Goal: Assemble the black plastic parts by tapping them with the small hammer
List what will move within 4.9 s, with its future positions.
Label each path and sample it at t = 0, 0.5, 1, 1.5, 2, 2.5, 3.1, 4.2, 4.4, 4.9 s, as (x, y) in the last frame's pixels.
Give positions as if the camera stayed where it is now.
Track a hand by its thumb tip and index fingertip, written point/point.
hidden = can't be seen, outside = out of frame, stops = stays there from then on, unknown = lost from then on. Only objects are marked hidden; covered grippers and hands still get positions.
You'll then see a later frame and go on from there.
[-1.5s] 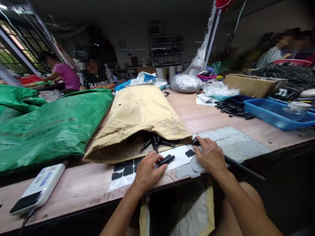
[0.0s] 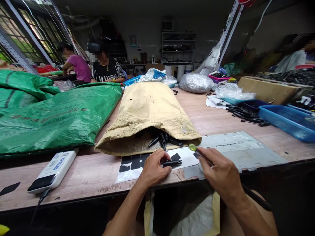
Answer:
small hammer with yellow tip and black handle: (224, 172) (231, 164) (232, 165) (231, 166) (233, 164) (232, 165) (231, 169) (217, 172) (223, 164) (217, 153)
black plastic part: (172, 163) (173, 163) (175, 163) (182, 221) hidden hidden hidden hidden hidden hidden
black plastic part: hidden hidden hidden hidden (160, 144) (158, 152) (167, 162) stops
left hand: (168, 167)/(170, 162) (171, 166)/(171, 162) (173, 158)/(166, 168) (183, 221)/(181, 222) (167, 153)/(164, 155) (158, 154)/(156, 153) (167, 165)/(167, 161) (165, 164)/(166, 159) (164, 164)/(165, 159) (167, 163)/(166, 158)
right hand: (201, 156)/(196, 148) (210, 150)/(205, 144) (209, 149)/(206, 145) (209, 150)/(206, 145) (209, 150)/(206, 145) (209, 150)/(206, 145) (210, 148)/(206, 141) (195, 155)/(190, 147) (201, 150)/(196, 144) (198, 152)/(193, 149)

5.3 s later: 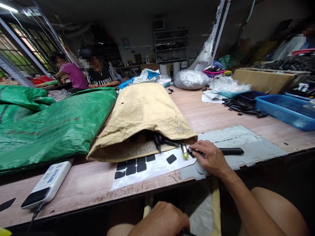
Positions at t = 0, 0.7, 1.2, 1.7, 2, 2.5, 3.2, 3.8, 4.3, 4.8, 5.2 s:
small hammer with yellow tip and black handle: (214, 151) (214, 151) (216, 152) (214, 152) (214, 159) (196, 173) (222, 162) (226, 158) stops
black plastic part: hidden hidden (156, 140) (165, 165) (164, 163) (162, 163) (163, 163) (162, 163) (192, 222) hidden hidden
left hand: outside/(188, 235) (183, 226)/(187, 216) (158, 137)/(155, 144) (167, 168)/(165, 163) (166, 167)/(165, 162) (164, 166)/(165, 163) (162, 167)/(163, 162) (162, 167)/(162, 162) (190, 227)/(192, 219) (183, 228)/(184, 221) (159, 144)/(154, 146)
right hand: (195, 151)/(190, 148) (195, 151)/(190, 148) (195, 151)/(190, 148) (194, 150)/(190, 149) (191, 153)/(184, 146) (179, 165)/(167, 157) (198, 149)/(192, 143) (201, 148)/(197, 144) stops

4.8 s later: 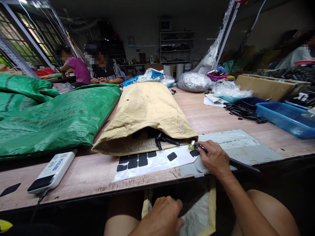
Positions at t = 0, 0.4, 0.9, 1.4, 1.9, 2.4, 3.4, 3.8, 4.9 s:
small hammer with yellow tip and black handle: (225, 158) (224, 157) (225, 158) (206, 166) (203, 168) (220, 160) (221, 153) stops
black plastic part: (158, 143) (159, 139) (165, 158) (165, 160) (166, 159) (164, 159) (164, 157) (164, 157) (166, 161)
left hand: (180, 221)/(180, 216) (161, 141)/(156, 143) (166, 161)/(165, 158) (166, 163)/(166, 159) (167, 163)/(167, 159) (166, 157)/(167, 159) (162, 151)/(162, 163) (162, 150)/(161, 164) (162, 154)/(163, 162)
right hand: (200, 148)/(197, 144) (200, 147)/(197, 144) (200, 147)/(197, 143) (187, 154)/(180, 146) (181, 158)/(173, 149) (197, 148)/(192, 144) (201, 149)/(196, 145) (201, 149)/(196, 145) (166, 164)/(173, 162)

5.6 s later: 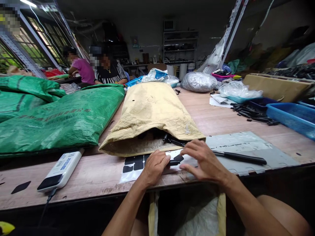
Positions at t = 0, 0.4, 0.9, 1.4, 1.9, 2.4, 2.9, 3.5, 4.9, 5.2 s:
small hammer with yellow tip and black handle: (233, 156) (233, 156) (233, 156) (233, 156) (233, 156) (233, 157) (219, 169) (217, 178) (232, 154) (232, 154)
black plastic part: (172, 163) (191, 191) hidden hidden hidden hidden hidden hidden hidden hidden
black plastic part: hidden (165, 138) (165, 138) (164, 137) (170, 160) (174, 162) (173, 163) (171, 163) (172, 162) (174, 162)
left hand: (170, 155)/(168, 168) (187, 188)/(187, 192) (181, 224)/(182, 220) (165, 140)/(164, 140) (170, 166)/(174, 154) (174, 165)/(174, 161) (174, 166)/(173, 163) (173, 166)/(173, 163) (169, 164)/(171, 164) (171, 164)/(173, 162)
right hand: (181, 163)/(184, 157) (202, 146)/(206, 149) (203, 146)/(205, 149) (203, 146)/(205, 149) (205, 146)/(205, 149) (206, 149)/(206, 151) (191, 155)/(186, 148) (188, 162)/(184, 155) (175, 165)/(179, 165) (177, 169)/(179, 162)

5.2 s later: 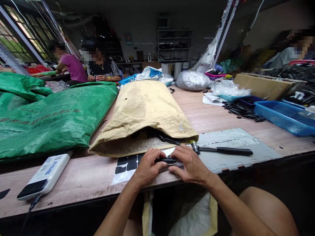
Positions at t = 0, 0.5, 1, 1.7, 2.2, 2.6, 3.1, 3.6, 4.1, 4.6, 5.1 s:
small hammer with yellow tip and black handle: (223, 150) (223, 150) (223, 150) (223, 150) (223, 150) (224, 150) (227, 159) (201, 168) (207, 165) (226, 155) (226, 155)
black plastic part: (168, 161) (166, 162) (182, 220) hidden hidden hidden hidden hidden hidden hidden hidden
black plastic part: hidden (173, 142) (173, 142) (173, 142) (169, 142) (163, 157) (164, 161) (161, 160) (163, 159) (163, 159) (161, 159)
left hand: (165, 163)/(167, 161) (164, 165)/(166, 162) (182, 227)/(182, 219) (189, 168)/(185, 166) (172, 144)/(168, 145) (161, 161)/(164, 156) (165, 163)/(165, 159) (165, 162)/(167, 160) (164, 161)/(167, 157) (163, 162)/(165, 157) (163, 161)/(163, 157)
right hand: (171, 167)/(172, 161) (200, 142)/(203, 147) (199, 143)/(202, 148) (199, 143)/(202, 147) (199, 142)/(202, 147) (202, 142)/(206, 147) (202, 149)/(200, 148) (177, 161)/(169, 154) (185, 158)/(179, 150) (198, 149)/(192, 144) (167, 160)/(171, 162)

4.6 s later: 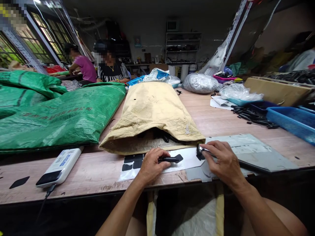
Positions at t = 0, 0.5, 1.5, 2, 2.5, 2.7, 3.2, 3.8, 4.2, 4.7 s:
small hammer with yellow tip and black handle: (233, 160) (233, 160) (233, 160) (233, 160) (233, 160) (233, 160) (234, 159) (210, 169) (210, 166) (231, 160)
black plastic part: hidden hidden hidden hidden hidden (161, 149) (169, 162) (169, 161) (169, 161) (166, 162)
left hand: (168, 163)/(170, 158) (168, 162)/(168, 158) (184, 227)/(184, 217) (179, 187)/(180, 184) (147, 138)/(144, 136) (159, 152)/(158, 151) (170, 165)/(171, 160) (171, 165)/(170, 163) (170, 165)/(171, 162) (166, 165)/(167, 160)
right hand: (204, 152)/(198, 147) (172, 161)/(176, 164) (181, 147)/(177, 154) (179, 148)/(177, 156) (180, 147)/(178, 156) (184, 147)/(183, 154) (208, 153)/(208, 151) (185, 160)/(175, 150) (187, 159)/(177, 149) (208, 154)/(197, 148)

